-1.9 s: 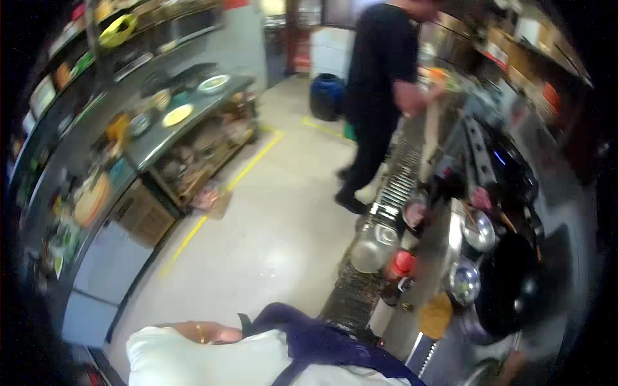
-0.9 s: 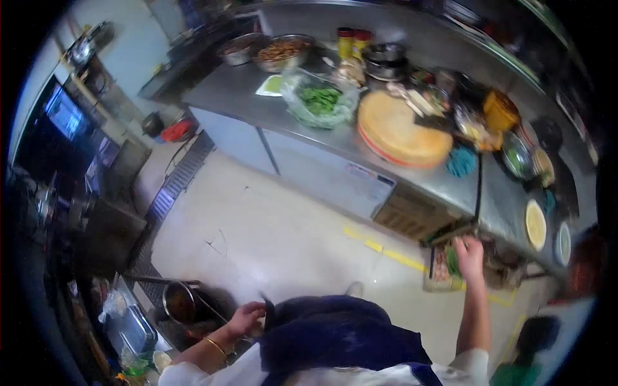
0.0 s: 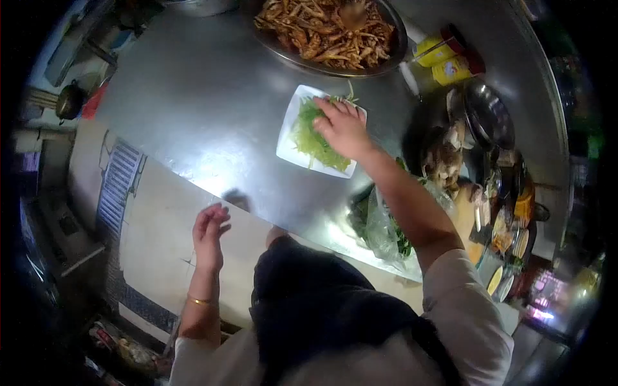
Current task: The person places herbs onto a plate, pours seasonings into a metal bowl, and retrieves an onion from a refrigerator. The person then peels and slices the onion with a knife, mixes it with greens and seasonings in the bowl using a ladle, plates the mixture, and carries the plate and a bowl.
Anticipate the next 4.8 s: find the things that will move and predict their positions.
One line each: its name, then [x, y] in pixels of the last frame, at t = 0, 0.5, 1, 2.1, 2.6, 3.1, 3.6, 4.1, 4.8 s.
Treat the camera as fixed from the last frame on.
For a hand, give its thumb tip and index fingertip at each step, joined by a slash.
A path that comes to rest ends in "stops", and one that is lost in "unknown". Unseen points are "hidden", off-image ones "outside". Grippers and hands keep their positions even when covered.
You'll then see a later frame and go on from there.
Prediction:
bunch of green herbs: [315, 116] [330, 125] [330, 125] [340, 125] [333, 124] [331, 126] [332, 115] stops
left hand: [219, 215]/[221, 206] [300, 131]/[299, 121] [311, 133]/[316, 127] [337, 127]/[337, 122] [327, 119]/[330, 116] [312, 111]/[313, 108] [329, 113]/[329, 107] [324, 104]/[325, 101] [326, 106]/[326, 102]
right hand: [318, 121]/[323, 101] [388, 100]/[389, 90] [395, 141]/[393, 137] [366, 126]/[368, 119] [350, 133]/[352, 125] [366, 122]/[364, 117] [346, 116]/[346, 112] [357, 115]/[352, 112] [356, 119]/[352, 112]

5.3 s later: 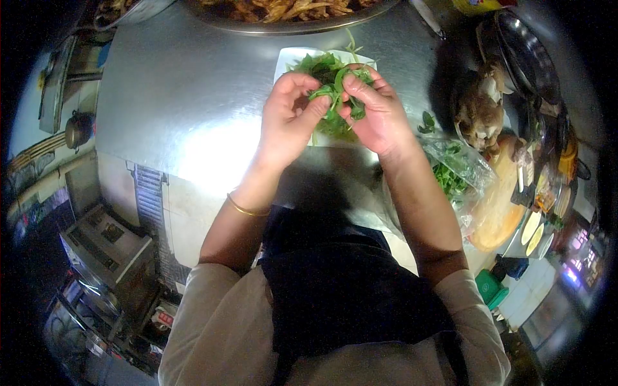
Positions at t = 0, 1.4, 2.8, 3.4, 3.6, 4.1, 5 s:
bunch of green herbs: [330, 85] [314, 93] stops
large steel mixing bowl: [528, 57] [528, 57] [528, 57] [554, 89] [516, 86] [483, 136] [531, 176]
long-handled metal ladle: hidden hidden hidden [508, 79] [527, 85] [521, 86] [549, 168]
left hand: [321, 96]/[317, 88] [288, 92]/[287, 80] [538, 91]/[520, 79] [551, 113]/[546, 101] [493, 154]/[485, 116] [451, 217]/[445, 181] [512, 223]/[510, 198]
right hand: [351, 77]/[348, 72] [432, 127]/[435, 121] [551, 194]/[559, 189] [533, 118]/[532, 105] [544, 136]/[542, 123] [542, 121]/[538, 118] [547, 253]/[548, 236]

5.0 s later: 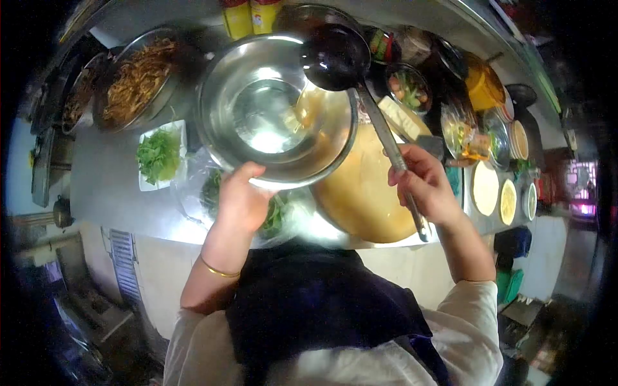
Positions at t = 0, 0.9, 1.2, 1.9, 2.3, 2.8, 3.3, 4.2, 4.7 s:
large steel mixing bowl: [276, 111] [190, 136] [154, 123] [151, 158] [173, 118] [179, 77] [108, 106] [148, 148] [137, 115]
long-handled metal ladle: [361, 89] [251, 133] [176, 143] stops
sauce bottle with bright green label: hidden hidden hidden [245, 64] [314, 88] hidden hidden hidden hidden
unlabeled green plastic bottle: hidden hidden hidden hidden hidden hidden hidden [242, 27] outside
left hand: [258, 168]/[260, 147] [198, 201]/[203, 177] [162, 202]/[175, 168] [163, 206]/[171, 181] [178, 180]/[189, 154] [161, 168]/[189, 134] [118, 196]/[134, 156] [160, 199]/[167, 172] [138, 193]/[163, 152]
right hand: [400, 173]/[390, 153] [274, 209]/[266, 169] unknown

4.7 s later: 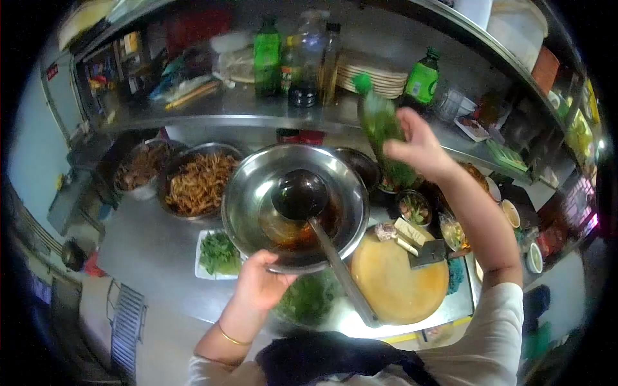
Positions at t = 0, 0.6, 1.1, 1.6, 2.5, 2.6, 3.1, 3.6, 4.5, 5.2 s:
large steel mixing bowl: [295, 208] [251, 210] [207, 240] [219, 243] [224, 233] [214, 250] outside outside [264, 382] [284, 364]
long-handled metal ladle: [314, 223] [314, 223] [314, 223] [314, 223] [314, 223] [314, 223] [314, 223] [314, 223] [280, 374] [291, 364]
unlabeled green plastic bottle: [385, 133] [383, 71] [383, 71] [383, 71] [383, 71] hidden hidden hidden hidden hidden
large clear bottle of dark sauce: [306, 65] [306, 65] [296, 171] [313, 189] [356, 70] [354, 70] hidden hidden hidden hidden
steel refrigerator door: hidden hidden hidden hidden hidden hidden [271, 350] [286, 360] outside outside
left hand: [274, 254]/[287, 236] [234, 266]/[245, 246] [209, 280]/[215, 265] [218, 280]/[222, 267] [211, 281]/[218, 265] [205, 302]/[210, 287] outside outside outside [293, 385]/[290, 380]
right hand: [387, 147]/[393, 115] [295, 57]/[329, 24] [273, 179]/[263, 175] [299, 195]/[297, 195] [333, 69]/[360, 64] [328, 81]/[364, 67] [262, 377]/[260, 376] [238, 357]/[238, 354] outside/[295, 384] [321, 362]/[326, 364]

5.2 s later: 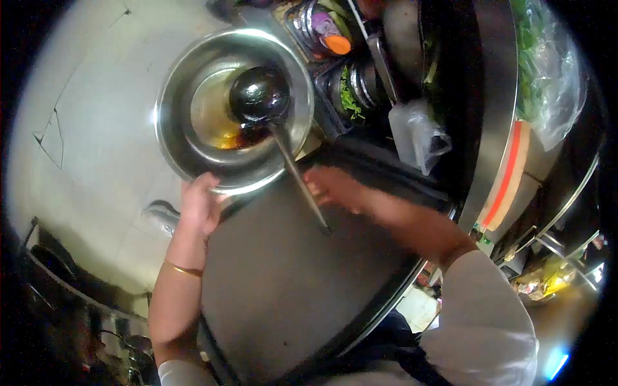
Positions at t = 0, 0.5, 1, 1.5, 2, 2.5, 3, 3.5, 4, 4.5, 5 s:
large steel mixing bowl: [235, 111] [248, 109] [231, 117] [187, 114] [255, 104] [288, 93] [282, 106] [283, 107] [283, 106] [276, 84] hidden
long-handled metal ladle: [275, 129] [275, 129] [275, 129] [275, 129] [275, 129] [319, 101] [369, 124] [379, 117] [379, 110] [342, 86] hidden
small steel dish with lime and vegetables: [369, 87] [366, 82] [341, 88] [444, 150] hidden hidden hidden hidden hidden hidden hidden
left hand: [215, 180]/[210, 162] [224, 167]/[226, 156] [204, 184]/[205, 171] [160, 187]/[159, 182] [216, 173]/[219, 158] [260, 153]/[254, 134] [256, 150]/[248, 129] [260, 153]/[254, 135] [262, 150]/[255, 133] [247, 136]/[246, 123] unknown
right hand: [318, 161]/[312, 172] [381, 97]/[375, 93] [350, 118]/[348, 112] [438, 186]/[432, 177] [435, 155]/[425, 153] [333, 177]/[339, 151] [368, 151]/[360, 154] [370, 135]/[373, 139] [372, 135]/[373, 138] [369, 149]/[371, 134] unknown

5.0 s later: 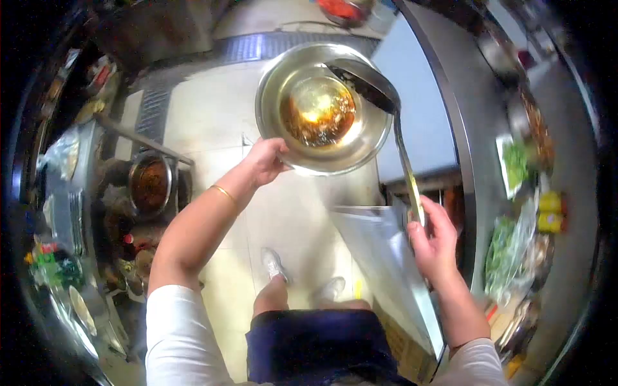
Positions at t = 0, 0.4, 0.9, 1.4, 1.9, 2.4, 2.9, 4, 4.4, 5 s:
bunch of green herbs: [516, 161] [516, 161] [516, 161] [516, 161] [516, 161] [516, 161] [516, 161] [546, 111] [504, 14] outside
square white plate of shredded greens: [512, 165] [512, 165] [512, 165] [512, 165] [512, 165] [512, 165] [512, 165] [544, 114] [495, 9] outside
large steel mixing bowl: [324, 109] [199, 135] [202, 247] [181, 244] [149, 196] [330, 88] [477, 91] [484, 64] stops
long-handled metal ladle: [397, 119] [222, 119] [177, 178] [176, 178] [178, 141] [368, 113] [489, 76] stops
left hand: [289, 153]/[294, 143] [201, 179]/[203, 171] [206, 274]/[208, 268] [190, 271]/[192, 263] [162, 232]/[164, 226] [274, 149]/[287, 146] [440, 88]/[441, 95] [549, 81]/[550, 74] [507, 16]/[506, 5] outside
right hand: [413, 225]/[418, 200] [213, 170]/[210, 166] [173, 191]/[176, 188] [168, 190]/[171, 190] [166, 181]/[168, 171] [431, 210]/[436, 172] [508, 184]/[503, 186] [549, 156]/[548, 154] [521, 33]/[516, 32] outside

